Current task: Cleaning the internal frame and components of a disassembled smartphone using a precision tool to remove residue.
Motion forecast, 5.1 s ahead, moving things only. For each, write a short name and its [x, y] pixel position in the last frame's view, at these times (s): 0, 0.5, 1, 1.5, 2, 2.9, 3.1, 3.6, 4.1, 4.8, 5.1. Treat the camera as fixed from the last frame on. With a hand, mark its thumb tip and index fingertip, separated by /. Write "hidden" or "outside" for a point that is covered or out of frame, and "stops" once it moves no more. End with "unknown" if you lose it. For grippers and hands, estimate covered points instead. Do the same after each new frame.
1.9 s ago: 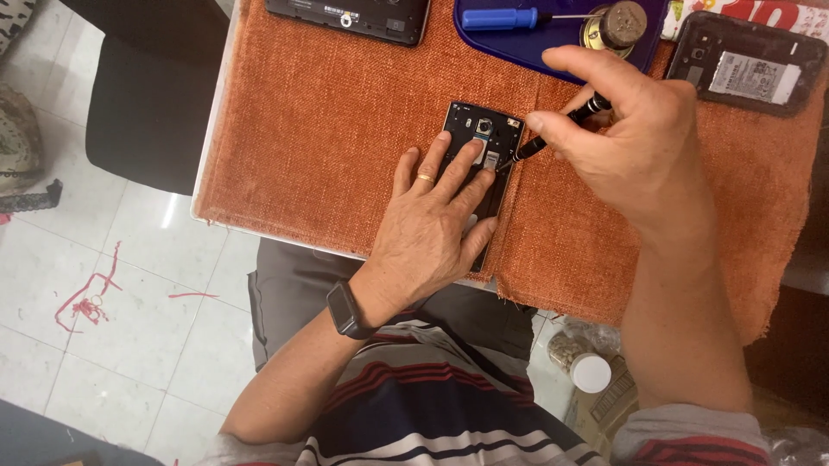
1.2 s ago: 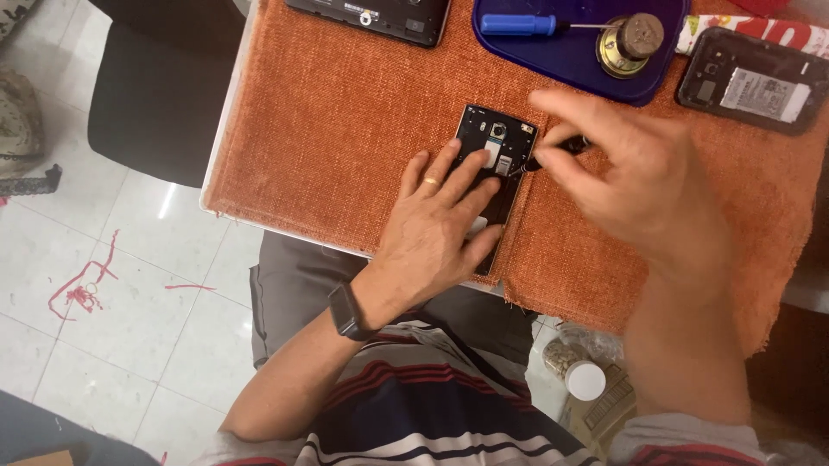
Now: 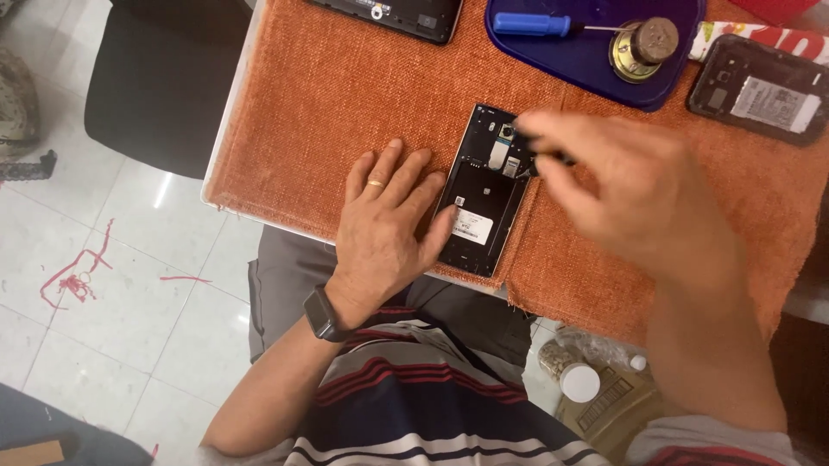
black precision screwdriver: [549, 158] [552, 159] [556, 159] [559, 160] [552, 158] [535, 168] [531, 171] [544, 172] [550, 166] [549, 164] [543, 168]
right hand: [541, 156]/[523, 128] [527, 160]/[510, 139] [529, 160]/[517, 135] [531, 152]/[523, 128] [540, 149]/[527, 129] [531, 164]/[508, 145] [539, 164]/[512, 145] [552, 162]/[524, 134] [548, 158]/[552, 155] [545, 162]/[526, 111] [542, 159]/[518, 130]

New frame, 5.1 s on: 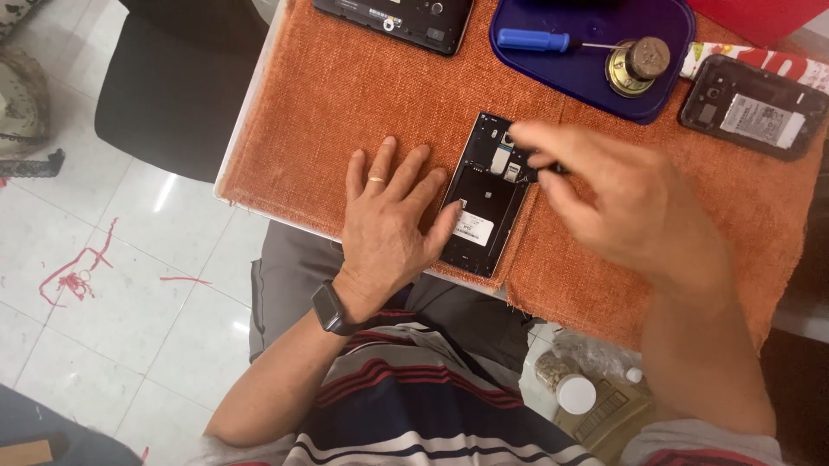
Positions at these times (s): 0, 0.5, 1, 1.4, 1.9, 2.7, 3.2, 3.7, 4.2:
right hand: [546, 161]/[524, 132] [546, 165]/[528, 131] [547, 166]/[535, 139] [556, 178]/[540, 157] [553, 176]/[534, 144] [547, 171]/[528, 138] [546, 164]/[532, 133] [546, 158]/[532, 132] [544, 156]/[528, 135]

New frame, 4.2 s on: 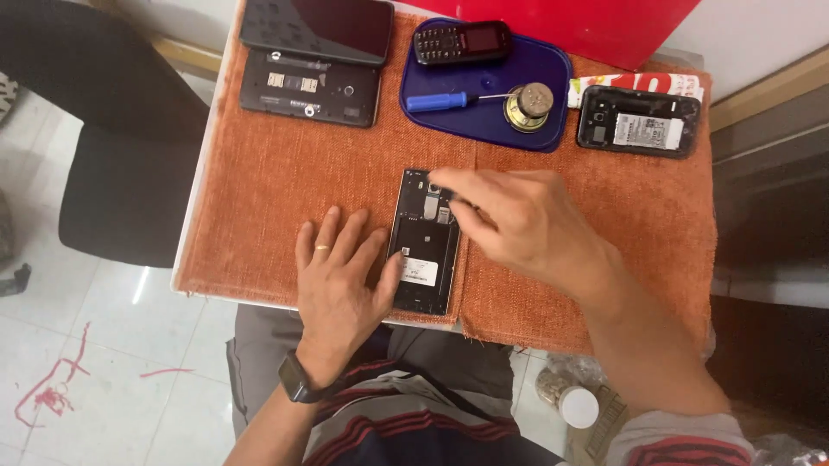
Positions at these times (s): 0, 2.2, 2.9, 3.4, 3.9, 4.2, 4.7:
black precision screwdriver: [464, 202] [455, 202] [463, 209] [456, 213] [443, 209] [446, 205] [451, 199]
right hand: [454, 198]/[431, 185] [460, 188]/[429, 167] [456, 203]/[434, 191] [456, 209]/[429, 190] [457, 208]/[424, 191] [443, 209]/[417, 195] [446, 201]/[429, 181]

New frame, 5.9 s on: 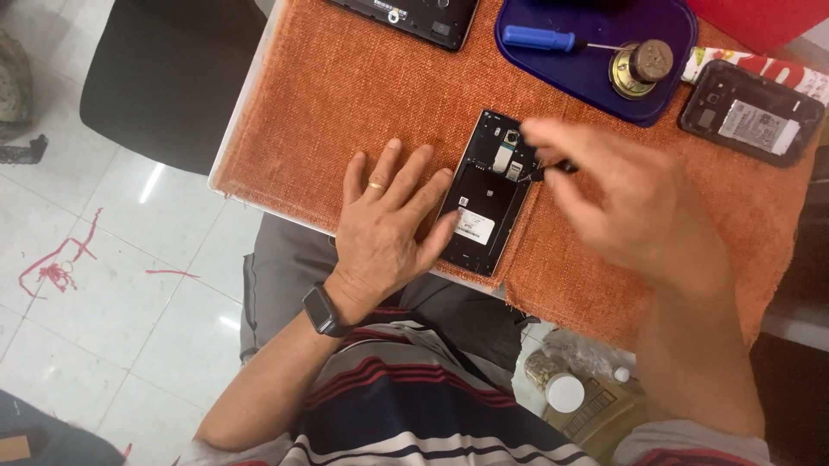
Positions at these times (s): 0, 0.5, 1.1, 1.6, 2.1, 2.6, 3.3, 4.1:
right hand: [551, 167]/[533, 132] [552, 163]/[523, 147] [539, 165]/[520, 149] [545, 169]/[522, 146] [549, 167]/[531, 139] [549, 156]/[530, 141] [550, 153]/[538, 136] [551, 154]/[540, 133]

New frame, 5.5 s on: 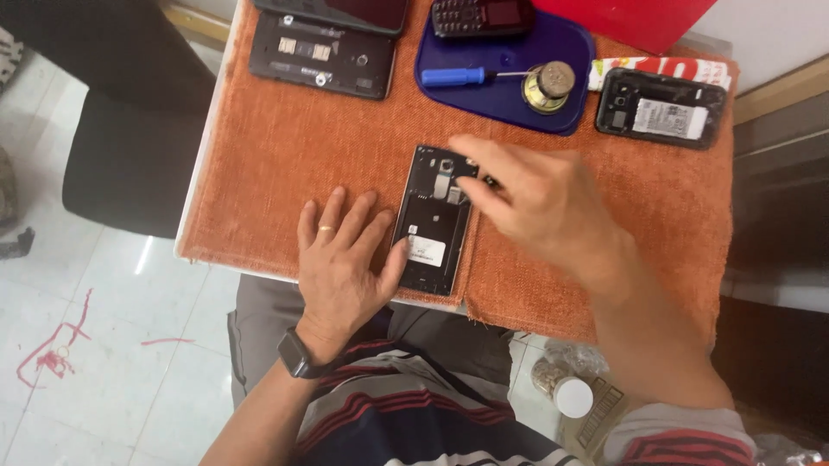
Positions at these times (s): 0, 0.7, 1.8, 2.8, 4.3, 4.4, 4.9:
black precision screwdriver: [483, 183] [476, 190] hidden [486, 180] [486, 182] [482, 185] [609, 99]
right hand: [462, 179]/[449, 149] [471, 179]/[444, 165] [463, 184]/[436, 169] [461, 178]/[455, 148] [468, 183]/[459, 145] [462, 187]/[457, 141] [576, 97]/[597, 33]

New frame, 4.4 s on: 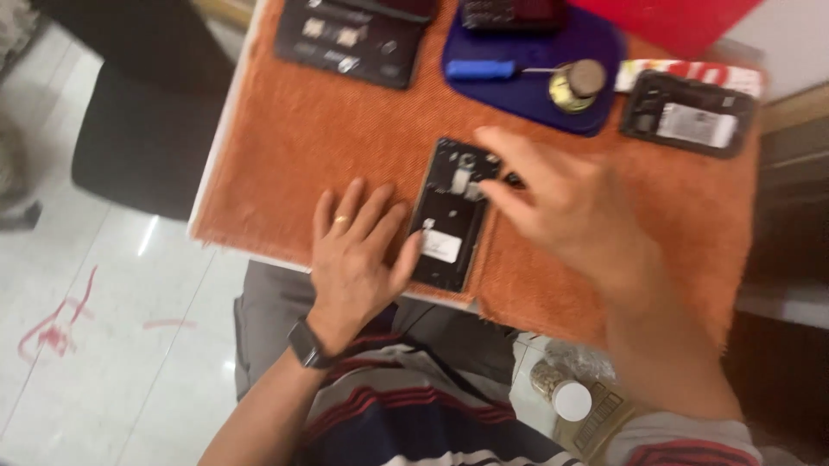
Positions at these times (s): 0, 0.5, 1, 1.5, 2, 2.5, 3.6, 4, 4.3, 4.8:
black precision screwdriver: [505, 183] [644, 101] [668, 66] [675, 64] [673, 74] [490, 194] [452, 232] [454, 231] [456, 236] [448, 235]
left hand: [419, 228]/[406, 208] [423, 233]/[408, 208] [423, 232]/[406, 208] [422, 232]/[407, 209] [422, 232]/[407, 210] [419, 270]/[399, 219] [416, 282]/[403, 218] stops
right hand: [484, 184]/[484, 137] [608, 97]/[638, 33] [661, 51]/outside [673, 51]/outside [661, 55]/outside [480, 180]/[497, 133] [433, 232]/[435, 198] stops

